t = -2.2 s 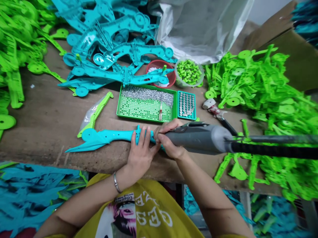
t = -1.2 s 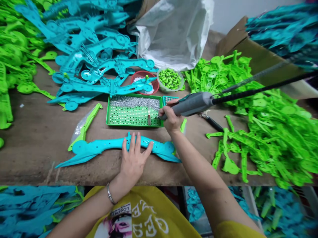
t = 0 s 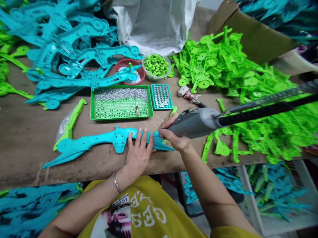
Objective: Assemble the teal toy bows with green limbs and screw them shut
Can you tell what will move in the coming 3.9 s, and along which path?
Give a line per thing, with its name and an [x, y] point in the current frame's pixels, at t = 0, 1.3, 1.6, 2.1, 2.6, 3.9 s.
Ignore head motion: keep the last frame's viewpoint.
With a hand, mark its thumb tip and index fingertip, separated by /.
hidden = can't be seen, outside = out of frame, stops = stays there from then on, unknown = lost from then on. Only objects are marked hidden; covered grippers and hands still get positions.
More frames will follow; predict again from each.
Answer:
gray electric screwdriver: [191, 124] [185, 93] [241, 137] [227, 155] [235, 149] [176, 95]
left hand: [154, 149]/[153, 135] [157, 150]/[152, 134] [164, 148]/[159, 130] [164, 147]/[160, 131] [161, 148]/[158, 130] [146, 143]/[134, 126]
right hand: [158, 132]/[164, 127] [155, 96]/[161, 95] [186, 132]/[194, 125] [181, 147]/[188, 143] [182, 148]/[185, 135] [150, 99]/[154, 96]

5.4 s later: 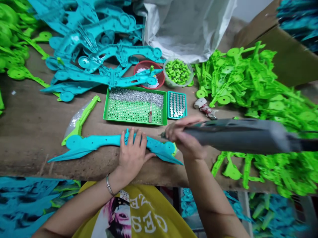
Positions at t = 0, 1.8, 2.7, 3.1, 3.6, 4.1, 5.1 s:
teal toy bow with green limbs: [129, 139] [136, 142] [146, 141] stops
gray electric screwdriver: [231, 136] [163, 140] [175, 107] [200, 164] [187, 163] [189, 115] [178, 107]
left hand: [154, 151]/[146, 133] [142, 157]/[129, 133] [141, 157]/[129, 132] [141, 154]/[130, 132] [140, 151]/[129, 132] [147, 156]/[133, 132] [128, 144]/[119, 135]
right hand: [176, 132]/[176, 124] [128, 143]/[133, 137] [145, 107]/[150, 102] [156, 156]/[158, 145] [143, 156]/[146, 152] [148, 115]/[153, 108] [137, 110]/[141, 105]

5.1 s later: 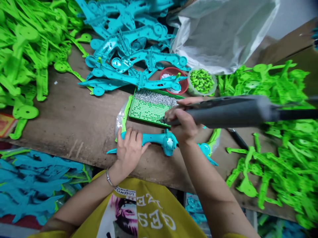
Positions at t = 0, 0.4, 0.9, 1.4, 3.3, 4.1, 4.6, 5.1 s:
teal toy bow with green limbs: [168, 141] [168, 141] [168, 141] [168, 141] [168, 141] [163, 139] [161, 141] [158, 141]
gray electric screwdriver: [224, 112] [210, 139] [194, 139] [203, 110] hidden [173, 102] [169, 131] [156, 149]
left hand: [148, 142]/[141, 133] [149, 142]/[141, 132] [148, 141]/[141, 132] [148, 144]/[140, 127] [142, 144]/[137, 133] [120, 154]/[115, 144] [118, 153]/[116, 150] [117, 153]/[116, 150]
right hand: [176, 110]/[179, 107] [168, 134]/[172, 127] [155, 138]/[159, 134] [168, 108]/[172, 105] unknown

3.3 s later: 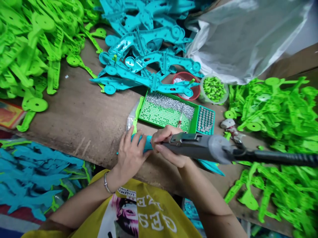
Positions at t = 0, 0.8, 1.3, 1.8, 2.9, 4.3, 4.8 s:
teal toy bow with green limbs: [169, 147] [173, 145] [171, 147] [168, 146] [170, 147] [165, 152] [165, 152]
gray electric screwdriver: hidden [194, 110] [198, 144] [181, 161] [214, 123] [178, 173] [169, 173]
left hand: [150, 148]/[146, 136] [129, 156]/[124, 146] [126, 155]/[124, 152] stops

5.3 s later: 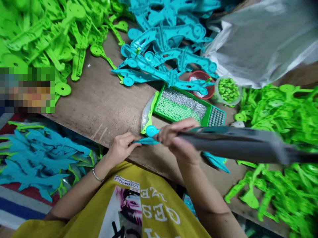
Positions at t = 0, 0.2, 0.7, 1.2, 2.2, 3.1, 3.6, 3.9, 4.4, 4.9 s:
teal toy bow with green limbs: [183, 141] [188, 141] [192, 146] [198, 152] [186, 147] [178, 142] [178, 146] [174, 144] [182, 144] [180, 145]
gray electric screwdriver: [234, 143] [250, 121] [269, 125] stops
left hand: [140, 144]/[141, 141] [141, 145]/[142, 140] [140, 153]/[138, 150] [139, 155]/[142, 126] [134, 125]/[129, 113] [206, 176]/[196, 175] [208, 182]/[195, 178] [209, 183]/[196, 179] [185, 170]/[189, 160] [175, 154]/[179, 137]
right hand: [185, 130]/[185, 124] [206, 116]/[210, 114] [179, 154]/[182, 151] [156, 155]/[154, 152] [163, 155]/[155, 150] [234, 179]/[223, 171] [250, 166]/[235, 160] [251, 176]/[237, 170] [235, 159]/[240, 159] [239, 110]/[232, 106]

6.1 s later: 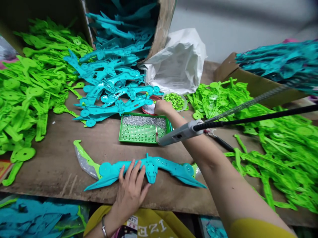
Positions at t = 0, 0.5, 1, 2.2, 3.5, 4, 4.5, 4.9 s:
teal toy bow with green limbs: [150, 167] [150, 167] [150, 167] [152, 166] [155, 160] [152, 163] [145, 172] [134, 167]
left hand: [148, 182]/[146, 167] [148, 181]/[146, 168] [149, 183]/[146, 168] [154, 179]/[149, 157] [111, 165]/[115, 151] [103, 166]/[106, 160] [130, 171]/[131, 163] [127, 170]/[128, 151]

